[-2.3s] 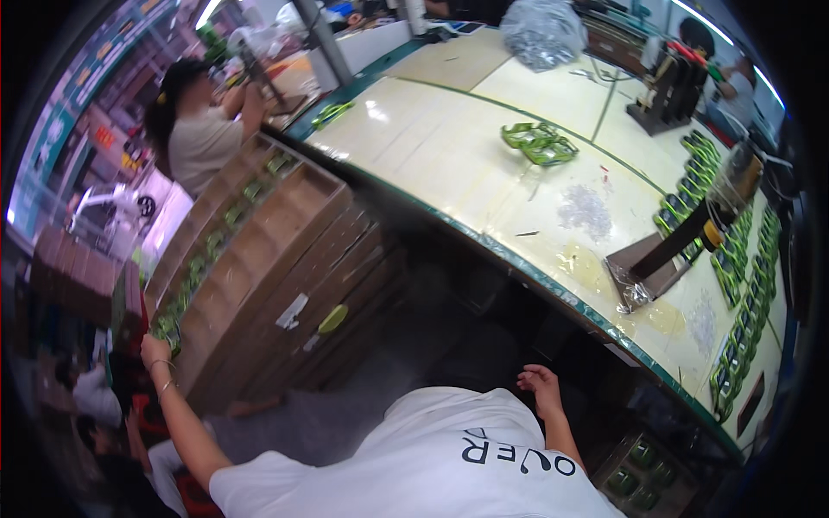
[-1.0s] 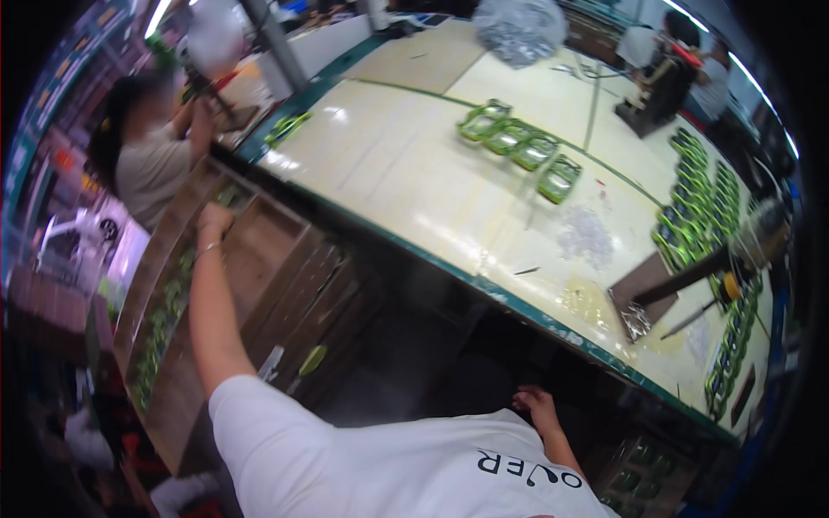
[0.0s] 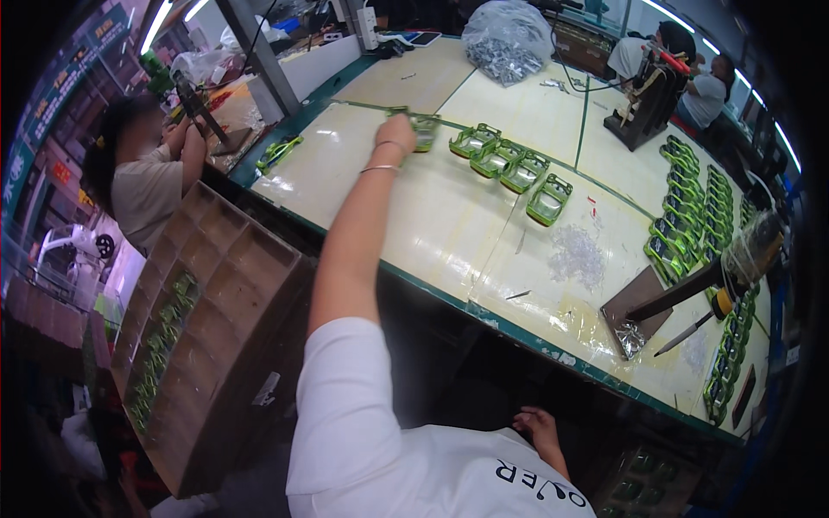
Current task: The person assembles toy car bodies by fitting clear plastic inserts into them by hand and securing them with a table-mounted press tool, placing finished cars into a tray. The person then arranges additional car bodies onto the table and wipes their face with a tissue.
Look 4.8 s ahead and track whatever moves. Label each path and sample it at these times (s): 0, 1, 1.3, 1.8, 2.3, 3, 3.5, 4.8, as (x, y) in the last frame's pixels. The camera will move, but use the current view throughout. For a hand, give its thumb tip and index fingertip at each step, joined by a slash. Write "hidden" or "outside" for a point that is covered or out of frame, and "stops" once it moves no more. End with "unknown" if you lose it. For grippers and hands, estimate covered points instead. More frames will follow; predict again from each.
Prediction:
green toy car body: hidden hidden hidden hidden (139, 409) (139, 409) (139, 409) (218, 266)
green toy car body: (399, 123) (424, 130) stops
green toy car body: (422, 131) (452, 128) stops
green toy car body: (184, 287) (183, 283) (225, 196) (381, 173) stops
green toy car body: (172, 311) (218, 240) (239, 213) (416, 179) stops
green toy car body: (162, 333) (162, 333) (162, 333) (162, 333) (162, 337) (332, 199) (470, 187) (448, 194)
green toy car body: hidden (150, 375) (150, 375) (150, 375) (195, 336) (323, 242) (488, 222) (477, 213)
left hand: (408, 131)/(403, 129) (177, 289)/(172, 292) (227, 205)/(222, 199) (337, 155)/(317, 157) (165, 342)/(154, 348) (316, 218)/(311, 212) (471, 207)/(445, 201) (207, 253)/(205, 254)
right hand: (526, 417)/(522, 409) (524, 410)/(522, 403) (525, 411)/(522, 404) (534, 412)/(532, 405) (524, 409)/(520, 404) (520, 411)/(517, 404) (532, 413)/(530, 406) (508, 414)/(507, 407)

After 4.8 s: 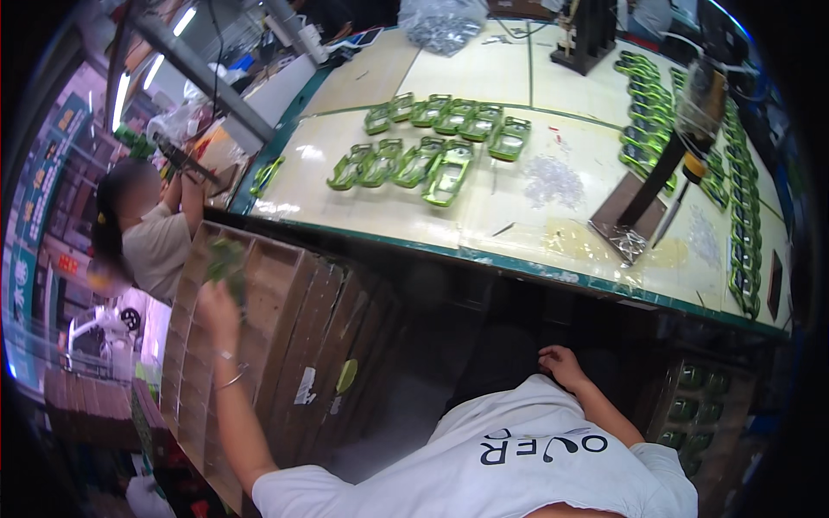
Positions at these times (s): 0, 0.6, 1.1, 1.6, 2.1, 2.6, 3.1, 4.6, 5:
green toy car body: (225, 269) (513, 195) (559, 355) (571, 377) (583, 377) (585, 379) (595, 337) (596, 340) (605, 338)
green toy car body: (223, 253) (476, 184) stops
left hand: (220, 281)/(219, 284) (482, 197)/(478, 196) (552, 352)/(551, 358) (444, 222)/(433, 225) (430, 225)/(422, 226) (423, 240)/(423, 242) (563, 317)/(568, 309) (591, 352)/(607, 327) (599, 357)/(615, 329)
right hand: (543, 359)/(540, 353) (553, 359)/(549, 353) (566, 372)/(561, 334) (577, 374)/(569, 356) (580, 368)/(574, 357) (589, 369)/(578, 360) (580, 372)/(612, 314) (598, 359)/(632, 313) (595, 361)/(632, 314)

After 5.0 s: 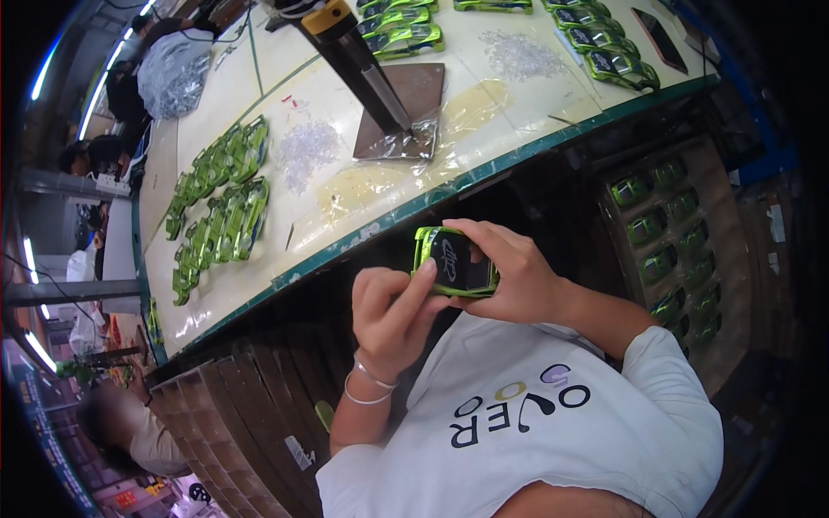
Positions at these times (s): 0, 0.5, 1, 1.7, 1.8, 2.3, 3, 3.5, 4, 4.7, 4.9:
green toy car body: (455, 262) (445, 274) (448, 288) (451, 306) (447, 311) (443, 314) (452, 307) (457, 307) (461, 289) (478, 287) (470, 283)
left hand: (446, 298)/(430, 265) (404, 271)/(429, 252) (395, 274)/(421, 266) (404, 293)/(428, 286) (400, 298)/(424, 291) (395, 303)/(419, 296) (410, 295)/(433, 290) (413, 293)/(437, 288) (422, 276)/(449, 262) (460, 285)/(474, 267) (453, 287)/(470, 268)
right hand: (457, 296)/(453, 224) (456, 299)/(456, 237) (549, 84)/(551, 82) (543, 78)/(545, 77) (540, 77)/(542, 78) (550, 69)/(545, 65) (549, 101)/(551, 104) (547, 103)/(550, 105) (539, 107)/(541, 108) (500, 261)/(500, 251) (491, 263)/(475, 238)

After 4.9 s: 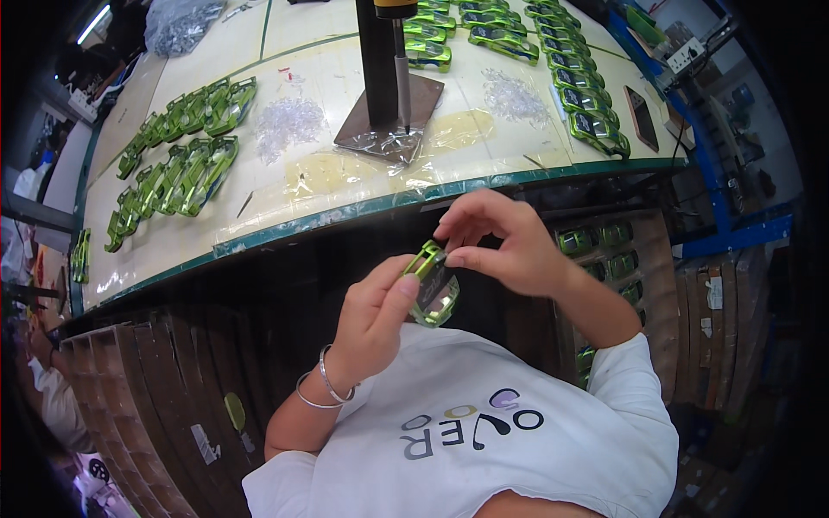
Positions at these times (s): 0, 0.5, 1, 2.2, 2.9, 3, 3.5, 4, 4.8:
green toy car body: (431, 284) (417, 272) (422, 311) (460, 244) (444, 164) (445, 160) (454, 161) (451, 161) (450, 152)
left hand: (416, 282)/(433, 269) (414, 314)/(382, 238) (423, 360)/(414, 270) (438, 290)/(419, 197) (427, 196)/(411, 139) (428, 194)/(411, 136) (441, 194)/(411, 138) (448, 201)/(406, 138) (446, 255)/(374, 149)
right hand: (454, 269)/(445, 241) (423, 305)/(391, 297) (425, 357)/(411, 314) (486, 212)/(420, 221) (481, 139)/(415, 142) (485, 135)/(416, 138) (493, 137)/(424, 138) (494, 142)/(437, 138) (474, 133)/(425, 150)

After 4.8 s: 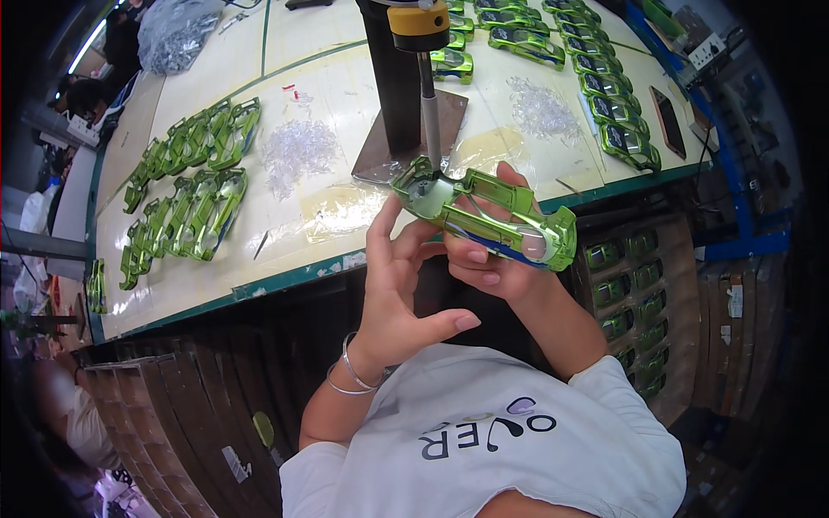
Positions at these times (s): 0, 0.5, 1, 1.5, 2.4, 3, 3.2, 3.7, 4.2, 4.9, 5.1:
green toy car body: (486, 215) (496, 210) (500, 209) (470, 279) (535, 281) (654, 405) stops
left hand: (478, 316)/(396, 192) (486, 322)/(407, 186) (492, 337)/(411, 189) (455, 321)/(416, 228) (447, 327)/(433, 274) (434, 323)/(438, 315) (462, 339)/(466, 328) (416, 353)/(422, 344) (413, 359)/(419, 353) (423, 363)/(430, 358) (444, 361)/(449, 355)
right hand: (505, 164)/(453, 194) (513, 161)/(459, 184) (514, 160)/(455, 185) (502, 249)/(441, 211) (555, 254)/(516, 258) (650, 398)/(657, 403) (646, 398)/(653, 401) (510, 353)/(525, 325) (520, 393)/(518, 396) (522, 368)/(519, 369) (572, 374)/(578, 363)

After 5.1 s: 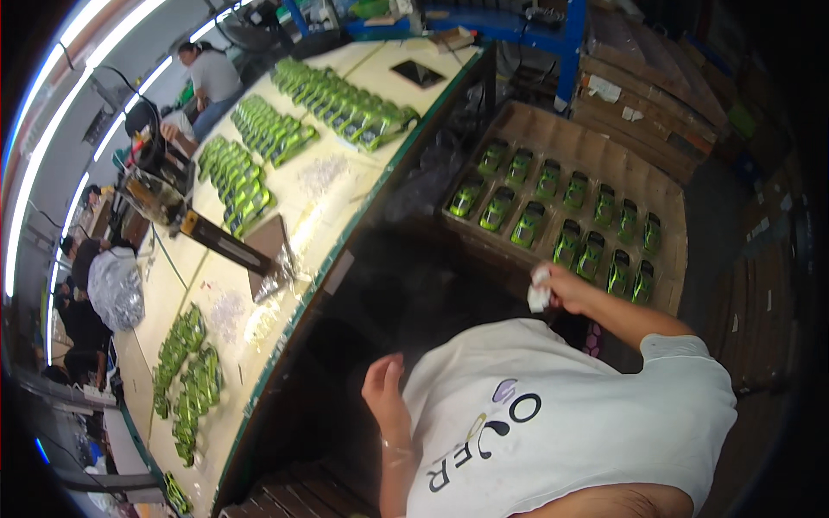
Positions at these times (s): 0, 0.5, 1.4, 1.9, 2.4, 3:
white tissue: (539, 290) (450, 278) (467, 243) hidden hidden hidden
left hand: (394, 364)/(397, 358) (426, 288)/(427, 285) (372, 290)/(400, 279) (320, 408)/(335, 401) (350, 346)/(252, 310) (553, 386)/(595, 350)
right hand: (535, 288)/(532, 276) (461, 259)/(441, 262) (521, 225)/(498, 235) (524, 273)/(414, 275) (579, 308)/(508, 314) (620, 269)/(589, 254)

